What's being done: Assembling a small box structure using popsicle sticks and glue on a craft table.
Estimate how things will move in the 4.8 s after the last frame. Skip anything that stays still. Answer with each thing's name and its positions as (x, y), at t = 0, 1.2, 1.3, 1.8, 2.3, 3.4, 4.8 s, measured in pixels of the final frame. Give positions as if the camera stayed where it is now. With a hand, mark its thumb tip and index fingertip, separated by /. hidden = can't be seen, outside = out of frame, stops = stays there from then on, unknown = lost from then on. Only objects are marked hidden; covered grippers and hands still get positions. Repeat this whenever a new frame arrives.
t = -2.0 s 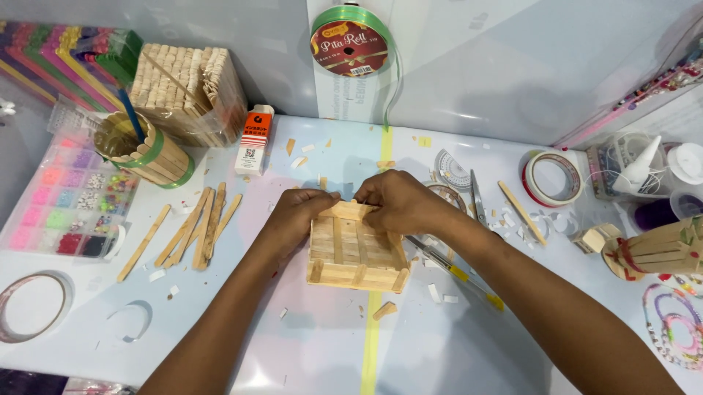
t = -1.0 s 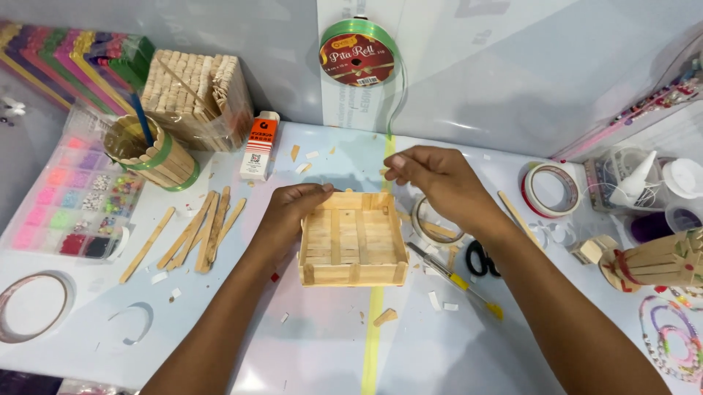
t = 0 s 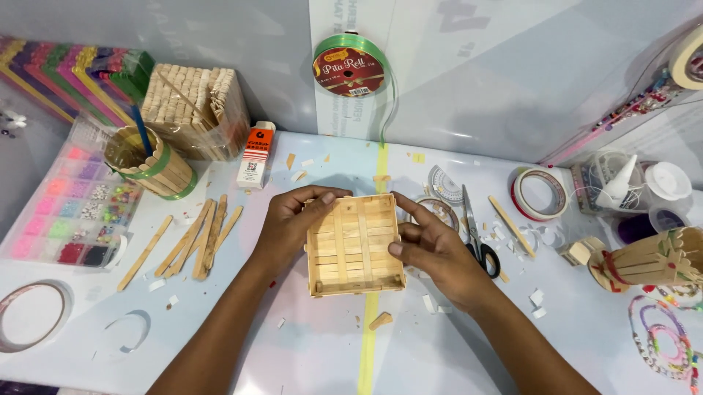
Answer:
popsicle stick box: (354, 246) (357, 251) (356, 254) (352, 259) (352, 258) (352, 268) (306, 255)
left hand: (335, 195)/(347, 191) (349, 219)/(349, 200) (355, 220)/(351, 203) (351, 215)/(350, 212) (349, 213)/(352, 206) (347, 220)/(345, 220) (308, 209)/(317, 191)
right hand: (391, 249)/(392, 195) (390, 260)/(390, 199) (385, 264)/(387, 205) (373, 270)/(377, 215) (377, 268)/(379, 214) (381, 262)/(374, 221) (388, 182)/(385, 177)

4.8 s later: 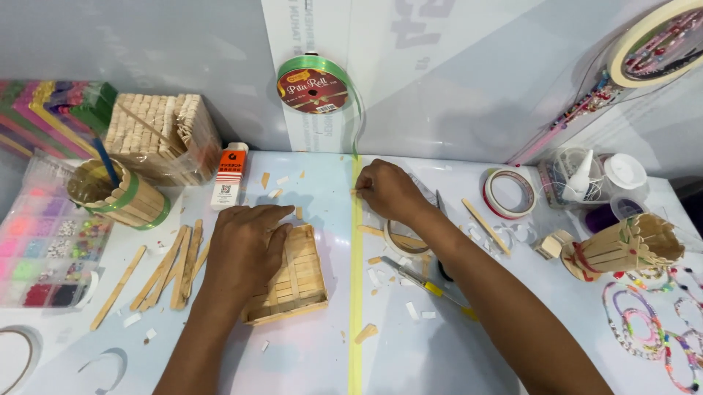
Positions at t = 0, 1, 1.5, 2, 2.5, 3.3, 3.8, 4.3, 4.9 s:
thin white double-sided tape roll: (408, 234) (394, 236) (381, 277) (381, 273) (390, 262) (389, 262) (387, 262) (384, 261) hidden
small cut popsicle stick piece: (356, 192) hidden hidden hidden hidden (392, 267) (392, 260) (392, 258) (377, 266)
left hand: (285, 228)/(292, 209) (308, 229)/(310, 215) (345, 257)/(343, 257) (342, 253)/(344, 259) (340, 248)/(348, 257) (355, 254)/(358, 264) (357, 256)/(361, 261) (356, 254)/(361, 259) (363, 263)/(373, 259)
right hand: (364, 194)/(361, 190) (399, 261)/(394, 261) (407, 297)/(398, 299) (409, 296)/(404, 297) (426, 265)/(424, 267) (395, 276)/(393, 270) (396, 270)/(397, 261) (399, 267)/(396, 254) (380, 277)/(378, 261)

